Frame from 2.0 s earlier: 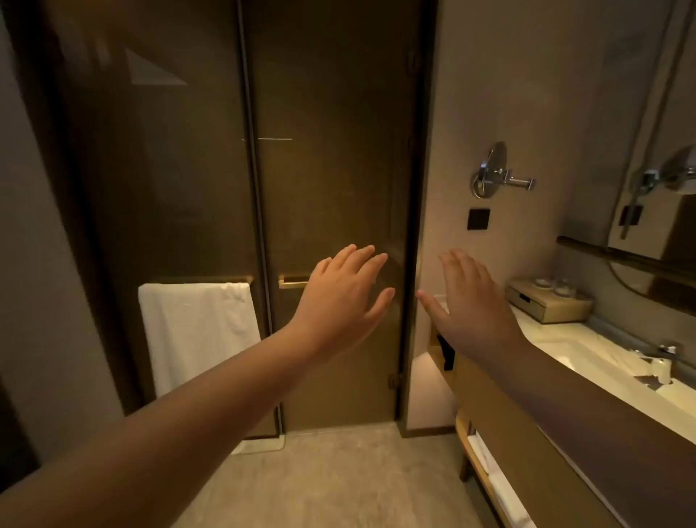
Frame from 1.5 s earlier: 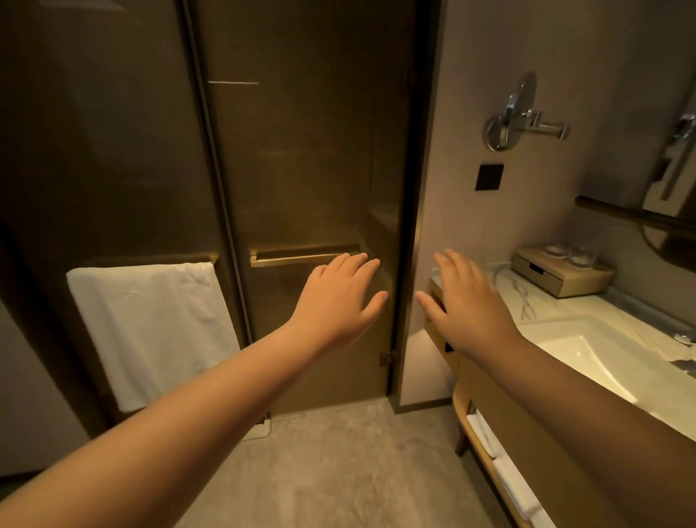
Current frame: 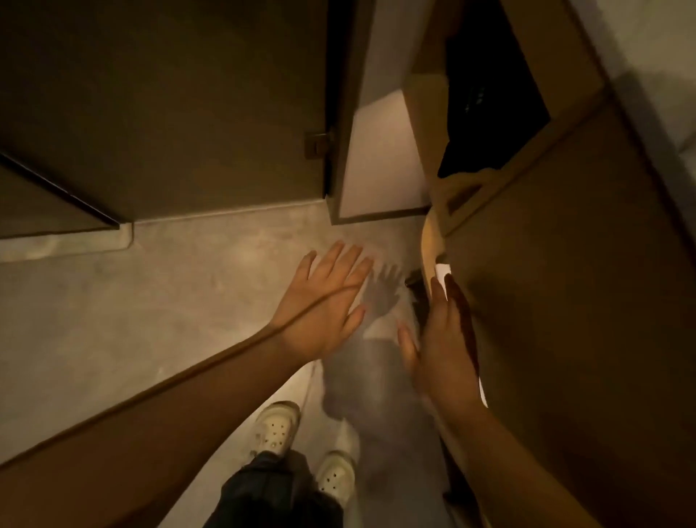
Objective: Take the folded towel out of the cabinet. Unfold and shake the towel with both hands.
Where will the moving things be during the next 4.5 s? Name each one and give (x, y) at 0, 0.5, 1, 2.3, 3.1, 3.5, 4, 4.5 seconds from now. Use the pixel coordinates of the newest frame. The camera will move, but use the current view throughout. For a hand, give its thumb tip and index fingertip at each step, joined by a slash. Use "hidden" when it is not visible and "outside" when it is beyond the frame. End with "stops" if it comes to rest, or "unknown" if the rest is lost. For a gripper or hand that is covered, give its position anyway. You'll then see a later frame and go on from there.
white hand towel: (443, 273) (443, 273) (494, 290) (483, 295) (368, 299) (296, 261) hidden hidden
left hand: (364, 305)/(367, 257) (383, 303)/(390, 273) (423, 301)/(438, 276) (419, 291)/(436, 280) (334, 273)/(340, 263) (72, 304)/(90, 213) unknown
right hand: (398, 321)/(432, 281) (430, 308)/(459, 290) (448, 318)/(471, 304) (439, 343)/(449, 316) (374, 308)/(390, 276) (280, 358)/(284, 243) unknown

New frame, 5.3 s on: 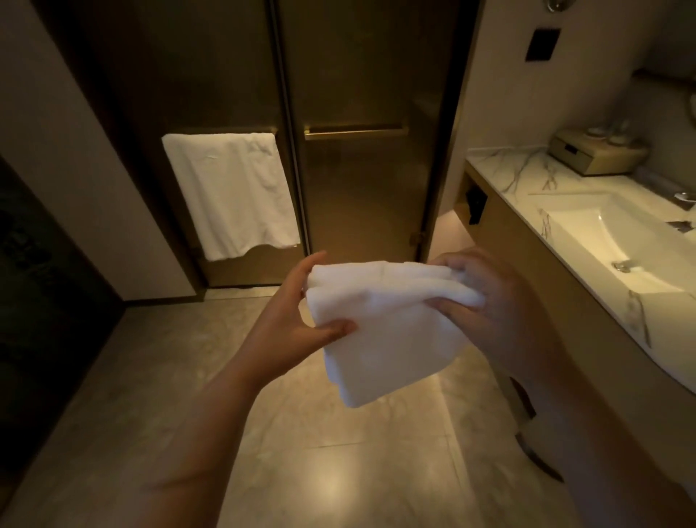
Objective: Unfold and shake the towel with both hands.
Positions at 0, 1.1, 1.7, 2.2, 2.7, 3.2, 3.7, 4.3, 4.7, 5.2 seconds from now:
white hand towel: (389, 324) outside outside outside outside outside outside outside outside outside
left hand: (358, 323)/(330, 249) outside outside outside outside outside (139, 472)/(135, 443) (233, 510)/(231, 436) outside/(273, 497) (208, 502)/(206, 481)
right hand: (427, 297)/(429, 267) outside outside outside outside outside/(225, 518) (359, 471)/(361, 431) (281, 503)/(275, 480) outside/(268, 506) outside/(277, 509)

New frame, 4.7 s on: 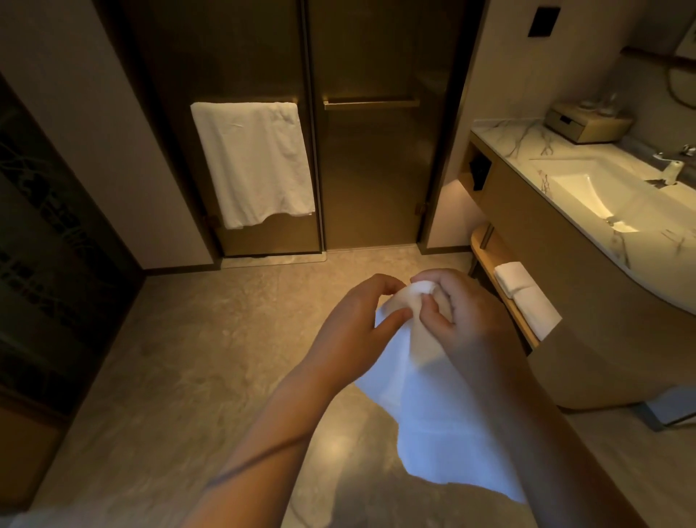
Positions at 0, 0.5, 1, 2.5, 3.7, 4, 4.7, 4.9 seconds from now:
white hand towel: (430, 392) (394, 356) (379, 353) (377, 359) (392, 340) (384, 338) (383, 374) (380, 365)
left hand: (409, 307)/(408, 289) (376, 284)/(373, 275) (352, 281)/(333, 266) (346, 295)/(358, 283) (344, 321)/(346, 315) (352, 298)/(349, 286) (384, 306)/(386, 292) (376, 296)/(377, 282)
right hand: (422, 296)/(413, 284) (404, 317)/(419, 284) (393, 304)/(400, 293) (397, 294)/(400, 275) (419, 277)/(417, 262) (416, 282)/(423, 260) (382, 305)/(401, 295) (378, 304)/(395, 282)

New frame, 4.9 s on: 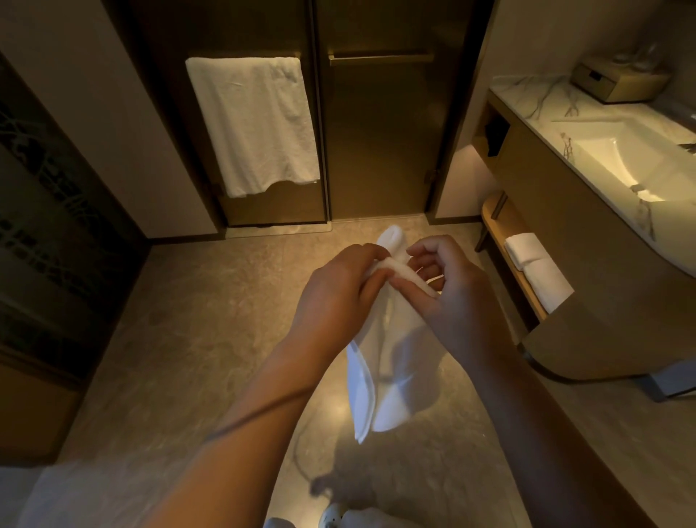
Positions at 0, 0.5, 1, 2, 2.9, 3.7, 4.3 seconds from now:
white hand towel: (389, 343) (366, 317) (387, 371) (380, 357) (363, 358) (364, 357) (379, 346)
left hand: (386, 269)/(388, 254) (348, 252)/(349, 232) (392, 294)/(392, 277) (377, 290)/(371, 269) (362, 297)/(351, 286) (367, 290)/(369, 288) (365, 311)/(369, 306)
right hand: (389, 278)/(407, 254) (414, 291)/(418, 289) (392, 290)/(399, 274) (418, 302)/(414, 282) (397, 286)/(396, 277) (406, 279)/(405, 268) (433, 240)/(430, 225)

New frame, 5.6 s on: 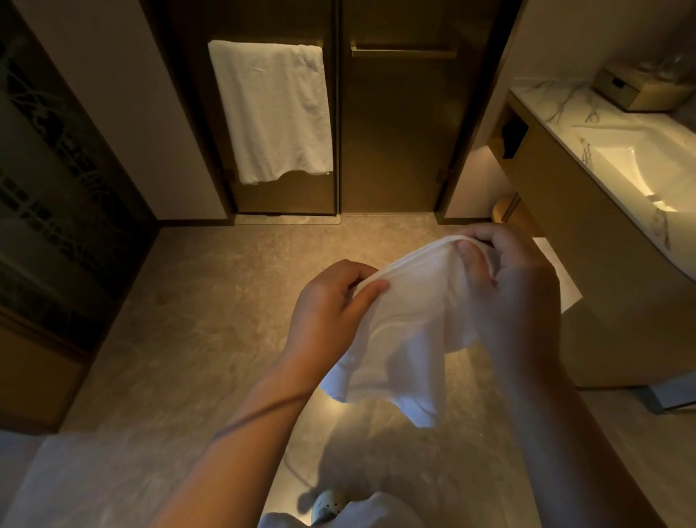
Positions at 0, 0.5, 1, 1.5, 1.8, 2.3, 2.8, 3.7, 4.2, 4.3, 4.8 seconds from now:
white hand towel: (408, 327) (393, 348) (405, 331) (370, 356) (357, 360) (372, 340) (384, 342) (384, 335) (354, 373) (352, 379) (376, 355)
left hand: (383, 278)/(384, 281) (405, 283)/(403, 285) (366, 277)/(359, 286) (399, 282)/(386, 282) (374, 287)/(366, 287) (375, 284)/(359, 276) (397, 275)/(386, 274) (372, 277)/(366, 271) (379, 271)/(381, 264) (373, 265)/(388, 272) (373, 281)/(375, 275)
right hand: (467, 240)/(462, 234) (423, 282)/(416, 279) (464, 251)/(454, 241) (392, 296)/(392, 272) (392, 278)/(388, 262) (405, 268)/(395, 267) (406, 282)/(401, 264) (410, 264)/(412, 253) (380, 299)/(383, 272) (371, 303)/(377, 269) (384, 286)/(374, 295)

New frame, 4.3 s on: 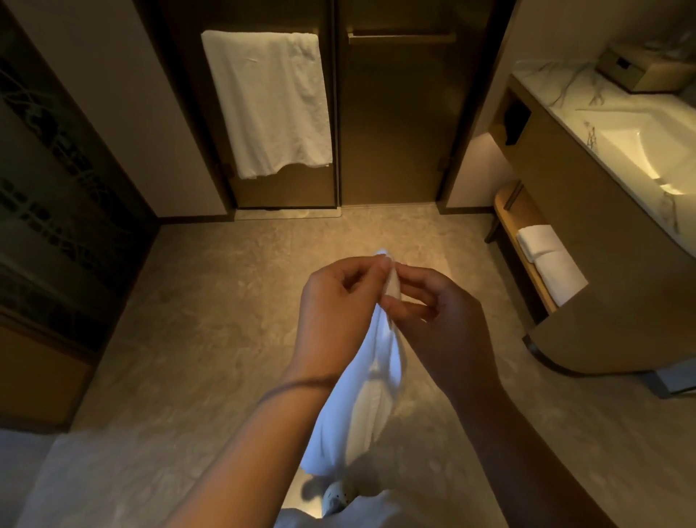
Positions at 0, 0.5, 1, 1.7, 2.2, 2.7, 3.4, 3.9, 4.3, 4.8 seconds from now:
white hand towel: (364, 376) (388, 351) (392, 338) (402, 335) (399, 345) (400, 361) (409, 364) (428, 365) (454, 350) (443, 305)
left hand: (382, 259)/(398, 266) (383, 276)/(385, 269) (350, 256)/(358, 256) (307, 261)/(313, 260) (266, 259)/(267, 256) (281, 269)/(282, 264) (318, 283)/(320, 282) (362, 287)/(367, 288) (385, 270)/(386, 266) (388, 232)/(390, 233)
right hand: (382, 298)/(387, 263) (394, 280)/(384, 290) (461, 261)/(457, 253) (512, 266)/(506, 261) (548, 265)/(546, 260) (532, 274)/(529, 271) (517, 294)/(509, 286) (507, 300)/(500, 291) (529, 294)/(521, 286) (507, 254)/(501, 251)

